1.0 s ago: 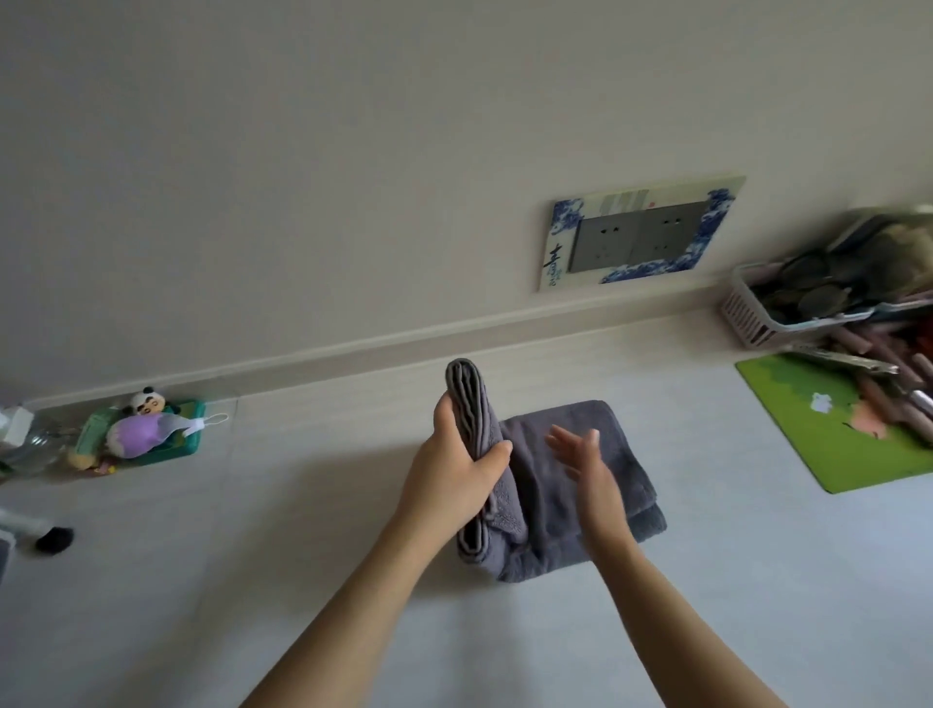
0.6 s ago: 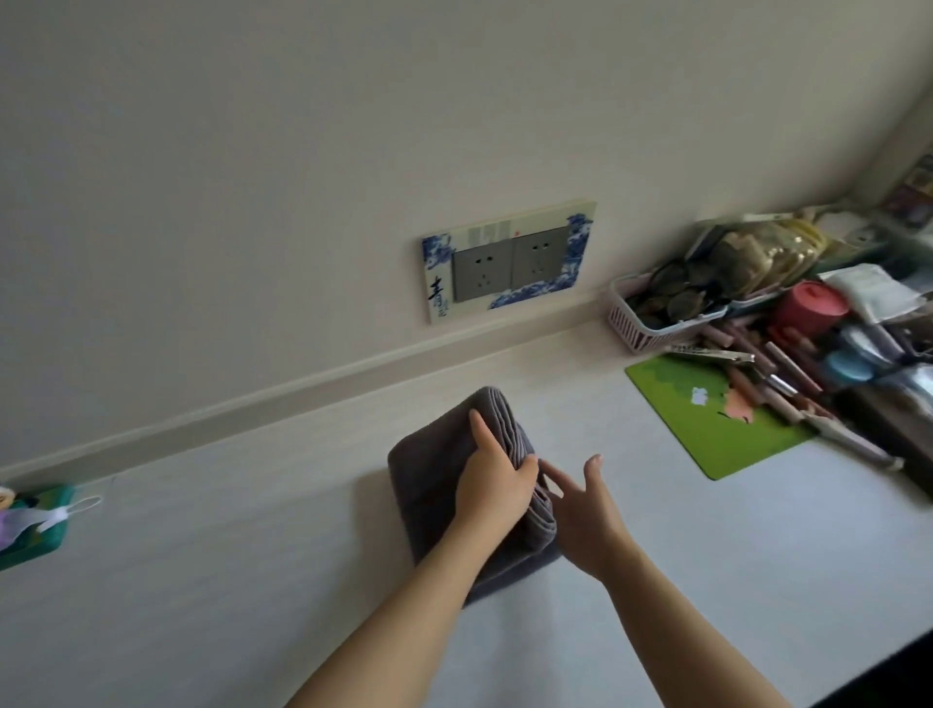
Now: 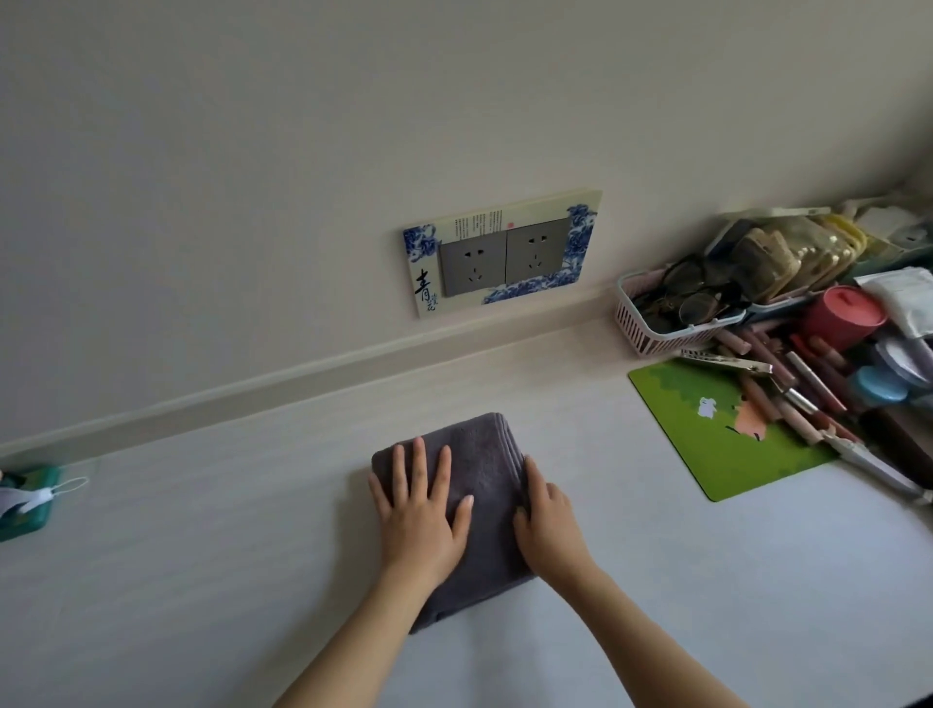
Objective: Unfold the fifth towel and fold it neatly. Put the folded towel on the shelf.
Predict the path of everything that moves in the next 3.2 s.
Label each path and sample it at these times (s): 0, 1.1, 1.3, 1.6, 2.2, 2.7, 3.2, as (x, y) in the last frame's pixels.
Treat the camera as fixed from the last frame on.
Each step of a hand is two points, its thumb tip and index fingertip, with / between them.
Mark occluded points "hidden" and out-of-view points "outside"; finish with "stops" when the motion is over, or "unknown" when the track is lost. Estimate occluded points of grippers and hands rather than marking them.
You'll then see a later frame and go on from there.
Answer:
dark gray towel: (459, 514) (317, 583) (121, 636) outside hidden hidden hidden
left hand: (465, 497)/(440, 460) (263, 586)/(234, 564) (15, 657)/outside outside unknown
right hand: (524, 502)/(525, 457) (351, 545)/(368, 545) (163, 576)/(200, 572) outside unknown

